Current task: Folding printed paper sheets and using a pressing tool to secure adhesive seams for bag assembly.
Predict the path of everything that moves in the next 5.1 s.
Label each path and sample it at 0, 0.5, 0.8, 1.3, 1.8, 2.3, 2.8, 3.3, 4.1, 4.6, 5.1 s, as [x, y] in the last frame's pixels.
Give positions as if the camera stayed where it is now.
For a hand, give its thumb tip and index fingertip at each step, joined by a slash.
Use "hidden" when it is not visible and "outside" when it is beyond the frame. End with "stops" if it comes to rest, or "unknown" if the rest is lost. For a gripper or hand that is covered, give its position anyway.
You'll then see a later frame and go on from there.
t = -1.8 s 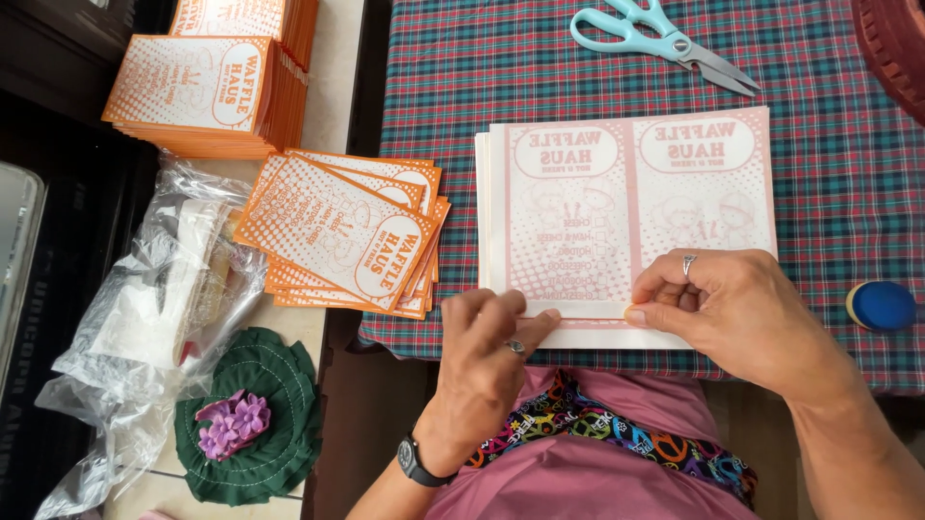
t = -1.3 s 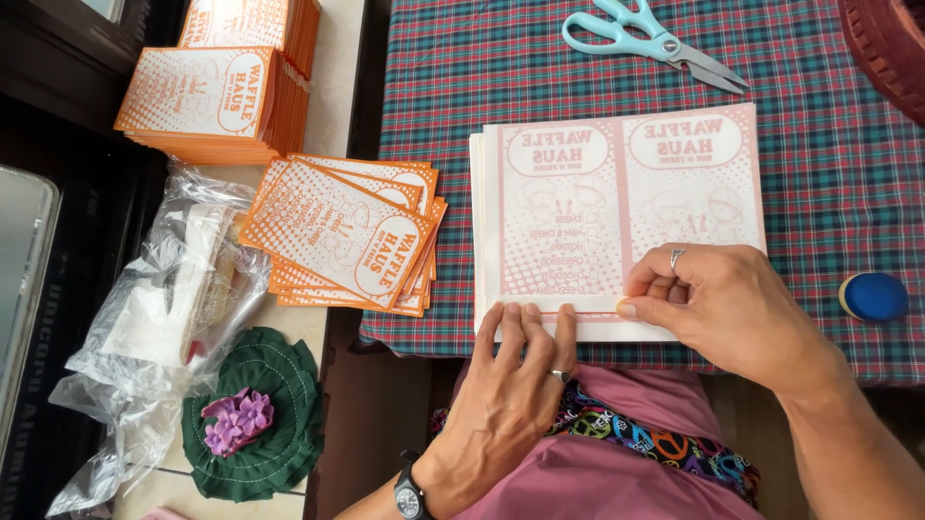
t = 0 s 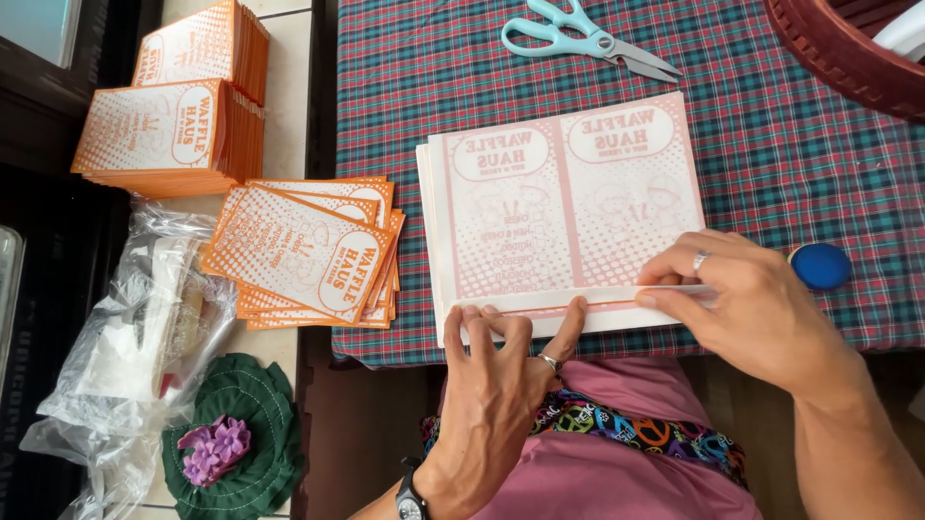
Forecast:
printed Waffle Haus paper sheet: [569, 205] [560, 198] [559, 196] [560, 198] [559, 202] [555, 206] stops
round blue pressing tool: [819, 266] [819, 266] [819, 266] [819, 266] [829, 277] [686, 286] [691, 285] [648, 289] [718, 282] [534, 303] [515, 303]
left hand: [520, 342]/[583, 299] [506, 336]/[576, 295] [499, 330]/[587, 290] [491, 333]/[586, 291] [503, 342]/[586, 293] [501, 341]/[582, 293] [508, 346]/[579, 293] [504, 350]/[539, 303] [550, 349]/[521, 305] [581, 388]/[518, 286] [544, 327]/[521, 294]
right hand: [640, 297]/[645, 285] [637, 287]/[645, 281] [639, 290]/[649, 278] [678, 280]/[692, 249] [804, 261]/[802, 242] [671, 308]/[680, 283] [673, 310]/[682, 282] [629, 311]/[630, 281] [701, 297]/[710, 259] [517, 312]/[507, 285] [576, 328]/[561, 302]

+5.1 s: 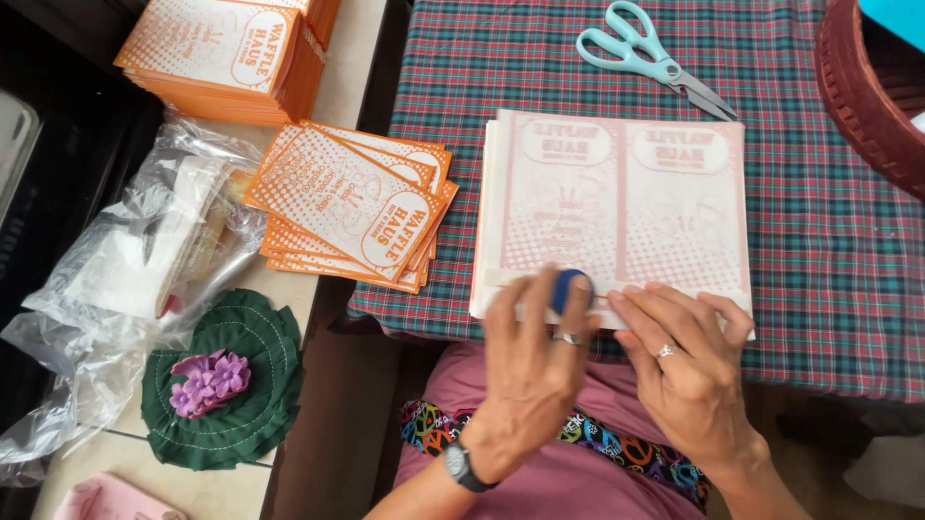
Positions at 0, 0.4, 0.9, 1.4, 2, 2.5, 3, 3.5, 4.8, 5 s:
printed Waffle Haus paper sheet: [622, 208] [631, 208] [635, 211] [635, 212] [636, 215] [628, 218] [595, 207] [594, 185] stops
round blue pressing tool: [569, 290] [483, 268] [462, 263] [452, 259] [442, 255] stops
left hand: [596, 317]/[580, 281] [501, 282]/[487, 260] [476, 275]/[468, 252] [491, 287]/[506, 281] [514, 297]/[499, 319] [564, 322]/[574, 281] [588, 311]/[595, 298] [604, 299]/[603, 306] [666, 281]/[634, 284] [666, 281]/[635, 282]
right hand: [620, 326]/[611, 299] [629, 316]/[617, 300] [632, 324]/[620, 306] [624, 328]/[617, 306] [611, 310]/[622, 296] [637, 311]/[627, 309] [688, 279]/[668, 284] [689, 307]/[696, 293] [696, 291]/[705, 287] [694, 291]/[705, 287]

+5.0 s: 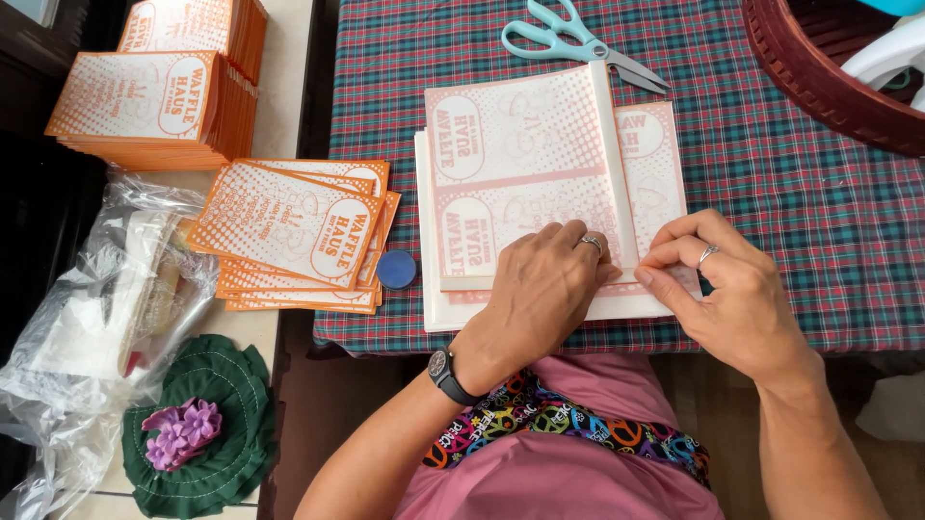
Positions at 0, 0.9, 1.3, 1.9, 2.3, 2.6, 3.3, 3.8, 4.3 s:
left hand: [614, 264]/[584, 268] [612, 270]/[592, 257] [566, 289]/[535, 279] [470, 284]/[449, 292] [471, 283]/[446, 295] [471, 283]/[443, 296] [467, 283]/[436, 298] [477, 325]/[490, 284] [456, 323]/[477, 308]
right hand: [641, 270]/[649, 265] [659, 290]/[635, 284] [622, 311]/[603, 287] [593, 313]/[580, 287] [590, 312]/[579, 288] [591, 306]/[578, 287] [594, 304]/[579, 287] [597, 314]/[581, 286] [605, 312]/[569, 292]

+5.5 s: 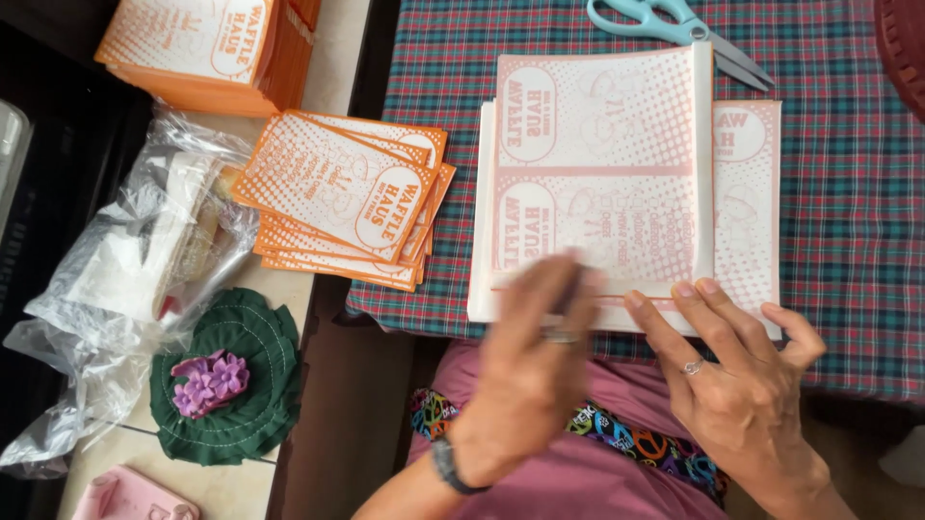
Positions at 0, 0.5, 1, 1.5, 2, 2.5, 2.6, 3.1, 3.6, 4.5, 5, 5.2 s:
printed Waffle Haus paper sheet: [603, 170] [602, 170] [602, 170] [599, 169] [599, 171] [597, 172] [598, 173] [599, 169] [588, 198] [621, 381] [594, 415] [607, 420]
round blue pressing tool: [568, 282] [634, 289] [470, 284] [438, 278] [516, 285] [651, 293] [650, 305] [781, 294] [850, 291] [868, 303] stops
left hand: [569, 318]/[599, 283] [636, 339]/[662, 299] [497, 290]/[496, 266] [466, 278]/[461, 254] [514, 305]/[541, 270] [647, 338]/[670, 293] [642, 342]/[628, 296] [653, 337]/[615, 290] [633, 346]/[596, 320] outside [668, 412]/[687, 373] [655, 408]/[672, 364]
right hand: [666, 327]/[631, 303] [735, 338]/[704, 292] [744, 350]/[698, 298] [749, 344]/[702, 294] [747, 342]/[709, 289] [673, 352]/[660, 308] [661, 341]/[654, 297] [753, 296]/[784, 294] [814, 283]/[849, 274] [766, 366]/[738, 360] [681, 422]/[685, 395] [675, 424]/[673, 396]

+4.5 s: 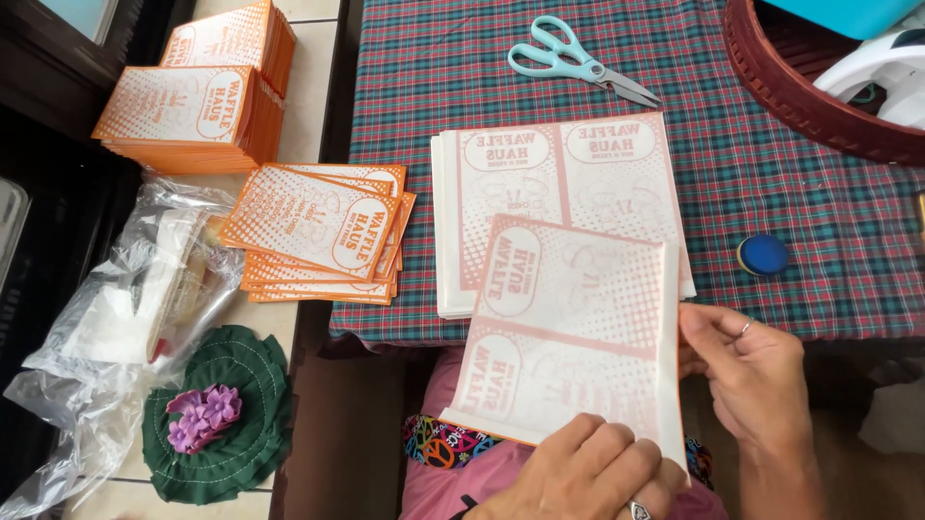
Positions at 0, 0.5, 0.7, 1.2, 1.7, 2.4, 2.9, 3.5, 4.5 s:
printed Waffle Haus paper sheet: [572, 342] [550, 368] [561, 371] [563, 361] [563, 360] [559, 364] [565, 363] [620, 316] [546, 195]
left hand: [658, 447]/[665, 471] [598, 341]/[599, 297] [588, 340]/[590, 295] [555, 320]/[559, 317] [544, 317]/[544, 318] [543, 325]/[543, 318] [540, 323]/[537, 325] [567, 326]/[581, 328] [517, 282]/[515, 281]
right hand: [689, 313]/[671, 316] [631, 373]/[629, 349] [626, 376]/[620, 351] [635, 392]/[633, 350] [639, 387]/[635, 381] [636, 387]/[629, 379] [640, 381]/[632, 377] [711, 333]/[706, 310] [611, 273]/[590, 269]

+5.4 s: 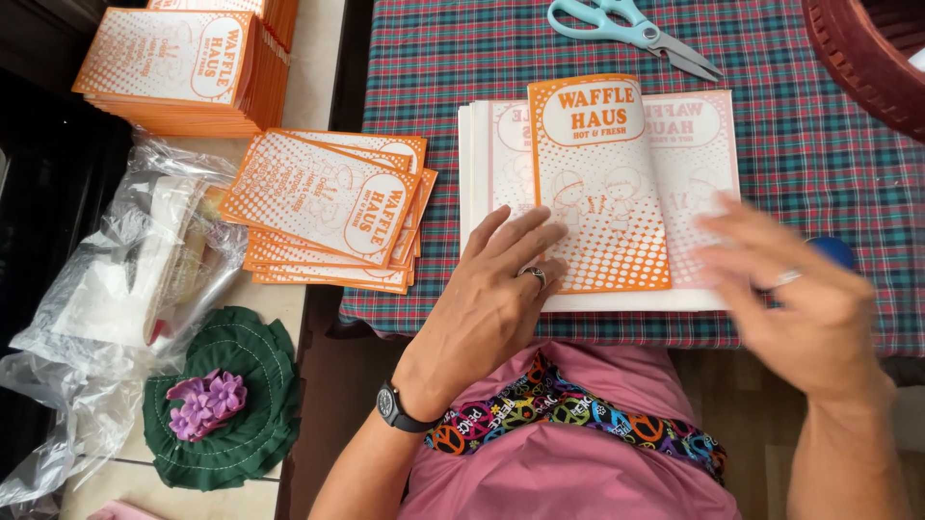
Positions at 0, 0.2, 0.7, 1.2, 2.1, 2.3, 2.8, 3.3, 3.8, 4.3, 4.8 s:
printed Waffle Haus paper sheet: [597, 186] [598, 188] [598, 189] [596, 185] [600, 186] [597, 193] [597, 187] [608, 192] [599, 198] [546, 271] [330, 208]
round blue pressing tool: [830, 256] [825, 260] [687, 275] [749, 263] [665, 217] [655, 135] [598, 274] [651, 295] [843, 258] [846, 258] [824, 256]
left hand: [555, 275]/[552, 279] [556, 277]/[559, 274] [557, 275]/[563, 275] [558, 275]/[561, 273] [557, 297]/[611, 275] [554, 295]/[611, 276] [564, 276]/[572, 225] [561, 280]/[569, 285] [586, 333]/[574, 288] [475, 336]/[480, 326] [266, 211]/[218, 217]
right hand: [706, 264]/[700, 259] [813, 261]/[834, 250] [671, 287]/[677, 251] [722, 266]/[746, 237] [643, 241]/[653, 201] [635, 159]/[641, 116] [579, 297]/[579, 252] [625, 305]/[634, 269] [814, 261]/[844, 232] [809, 257]/[872, 226] [782, 261]/[842, 226]

